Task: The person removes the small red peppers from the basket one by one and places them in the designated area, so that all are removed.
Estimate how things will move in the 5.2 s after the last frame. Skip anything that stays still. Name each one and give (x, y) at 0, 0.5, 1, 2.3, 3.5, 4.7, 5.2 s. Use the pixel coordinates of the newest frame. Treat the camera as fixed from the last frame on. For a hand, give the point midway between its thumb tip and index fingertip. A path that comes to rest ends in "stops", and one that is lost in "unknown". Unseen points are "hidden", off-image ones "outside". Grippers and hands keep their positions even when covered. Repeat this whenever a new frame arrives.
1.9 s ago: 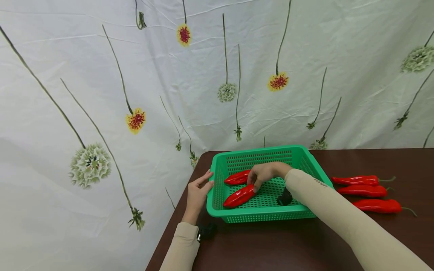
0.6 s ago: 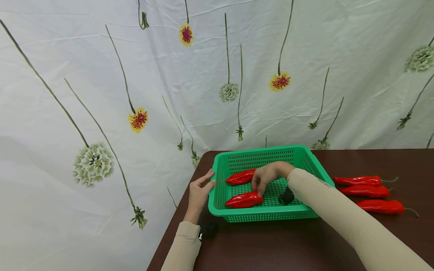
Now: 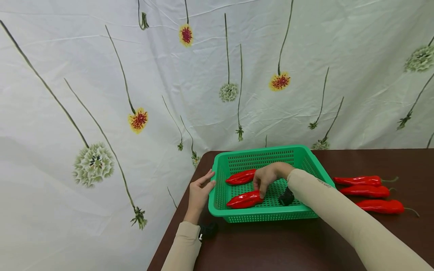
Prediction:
red pepper: (246, 199) (244, 198) (241, 195) (244, 176) (258, 162) (301, 182) (317, 195)
left hand: (206, 176) (206, 176) (206, 176) (207, 175) (207, 167) (210, 184) (207, 186)
right hand: (250, 195) (249, 191) (245, 188) (248, 171) (264, 158) (309, 178) (324, 191)

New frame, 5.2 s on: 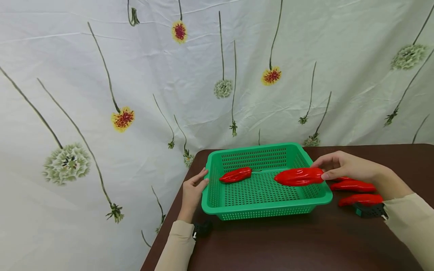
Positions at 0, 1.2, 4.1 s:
red pepper: (300, 177) (341, 192) (363, 215)
right hand: (307, 173) (346, 187) (372, 210)

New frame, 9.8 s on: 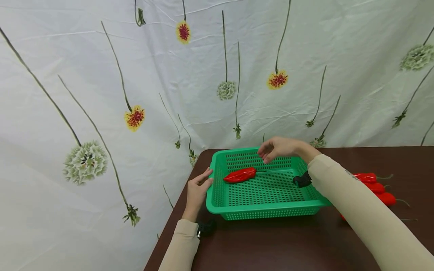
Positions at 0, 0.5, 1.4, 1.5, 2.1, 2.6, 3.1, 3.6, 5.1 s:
right hand: (252, 158) (246, 159) (239, 167) (240, 167) (242, 168) (243, 169) (243, 171) (244, 173) (244, 180)

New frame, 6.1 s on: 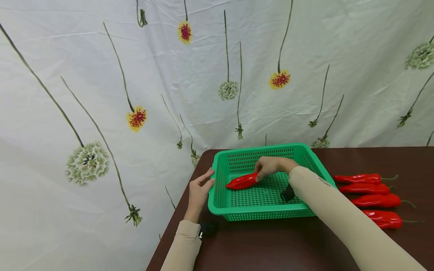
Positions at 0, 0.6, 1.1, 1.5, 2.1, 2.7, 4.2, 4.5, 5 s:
red pepper: (243, 182) (243, 180) (242, 174) (241, 171) (239, 163) (241, 159) (262, 165) (267, 168) (279, 175)
right hand: (247, 179) (246, 174) (243, 169) (242, 165) (243, 156) (248, 152) (270, 160) (276, 163) (289, 171)

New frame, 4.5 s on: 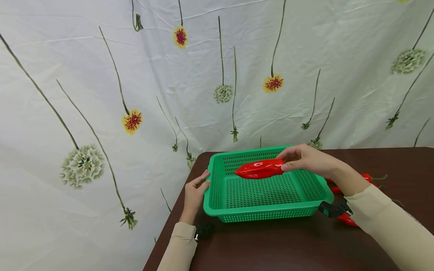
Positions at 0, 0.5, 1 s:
red pepper: (261, 169) (273, 176) hidden
right hand: (270, 165) (283, 172) unknown

